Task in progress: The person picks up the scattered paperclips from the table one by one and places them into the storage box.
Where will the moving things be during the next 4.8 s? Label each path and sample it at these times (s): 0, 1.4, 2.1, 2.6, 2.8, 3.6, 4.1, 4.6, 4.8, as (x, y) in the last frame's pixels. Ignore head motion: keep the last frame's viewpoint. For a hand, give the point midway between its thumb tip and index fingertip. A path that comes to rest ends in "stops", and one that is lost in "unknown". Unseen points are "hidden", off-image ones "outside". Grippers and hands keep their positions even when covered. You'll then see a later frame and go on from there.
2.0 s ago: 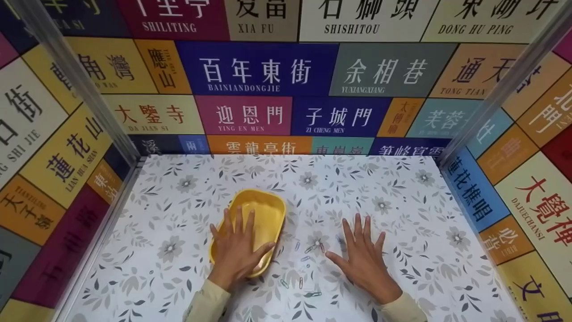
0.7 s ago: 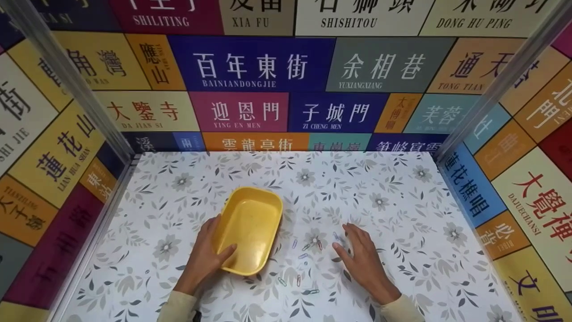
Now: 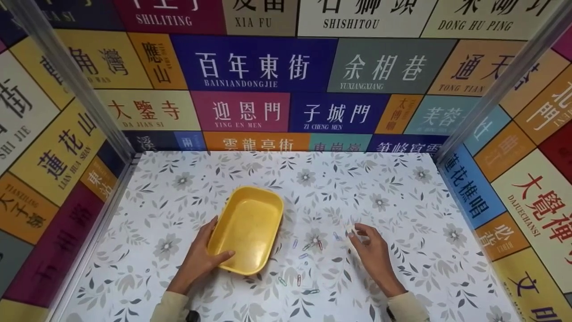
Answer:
right hand: (357, 225) (356, 229) (347, 232) (345, 232) (346, 232) (345, 234) (344, 237) (342, 232) (341, 233)

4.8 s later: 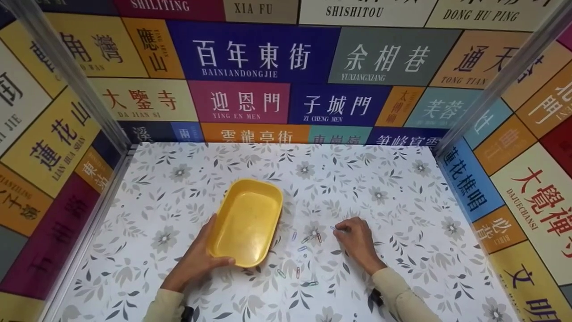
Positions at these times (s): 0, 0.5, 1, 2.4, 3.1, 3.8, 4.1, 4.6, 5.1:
lavender paperclip: hidden (336, 229) (328, 227) (289, 230) (268, 229) (258, 232) (252, 234) (245, 236) (239, 238)
right hand: (340, 226) (343, 227) (334, 222) (297, 227) (277, 226) (266, 228) (261, 230) (253, 231) (247, 234)

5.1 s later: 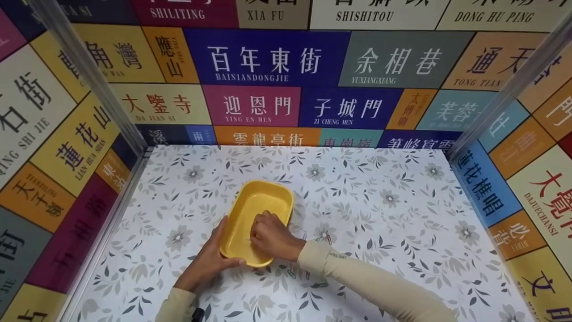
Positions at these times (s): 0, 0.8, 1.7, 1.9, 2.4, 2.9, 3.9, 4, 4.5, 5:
right hand: (258, 234) (256, 235) (259, 227) (267, 227) (285, 230) (301, 232) (322, 232) stops

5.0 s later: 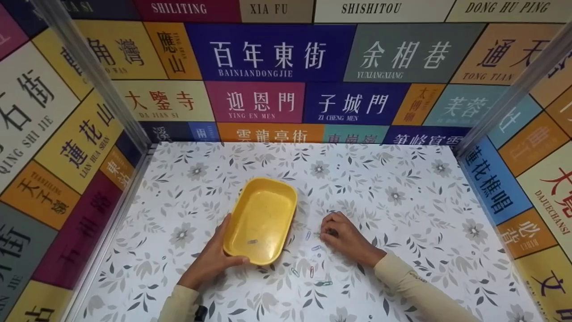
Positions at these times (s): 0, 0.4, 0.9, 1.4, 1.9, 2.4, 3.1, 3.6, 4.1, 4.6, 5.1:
green paperclip: (317, 234) (309, 232) (300, 231) (286, 232) (278, 233) (271, 233) (261, 240) (257, 246) (257, 252) stops
right hand: (327, 232) (320, 230) (309, 228) (297, 229) (289, 230) (282, 230) (272, 236) (266, 242) (264, 246) (265, 238) (278, 229)

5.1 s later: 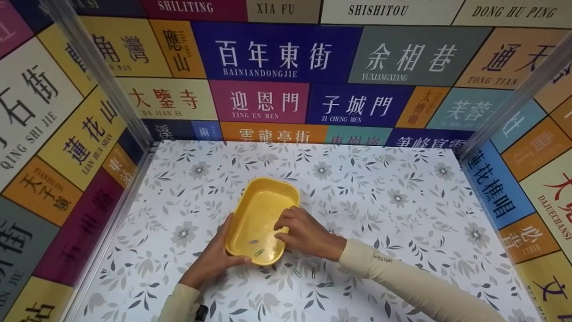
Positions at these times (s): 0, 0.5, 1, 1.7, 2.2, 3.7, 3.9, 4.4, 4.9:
blue paperclip: hidden hidden (310, 236) (310, 236) (310, 236) (309, 231) (306, 231) (294, 233) (283, 233)
right hand: (281, 230) (294, 231) (306, 235) (316, 231) (315, 230) (318, 228) (315, 228) (304, 231) (293, 230)

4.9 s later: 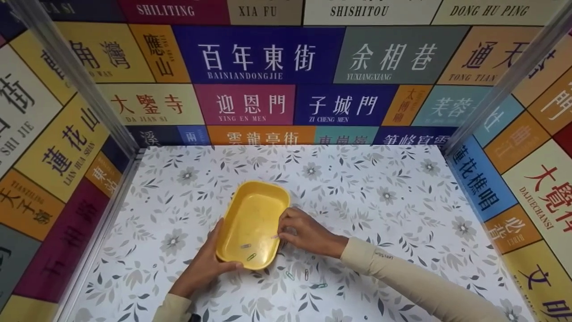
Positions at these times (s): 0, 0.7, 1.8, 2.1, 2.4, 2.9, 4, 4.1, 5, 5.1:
blue paperclip: (274, 236) (264, 234) (258, 235) stops
right hand: (284, 232) (274, 228) (266, 229) (268, 227) (274, 225) (286, 225) (317, 235) (318, 236) (318, 244) (318, 244)

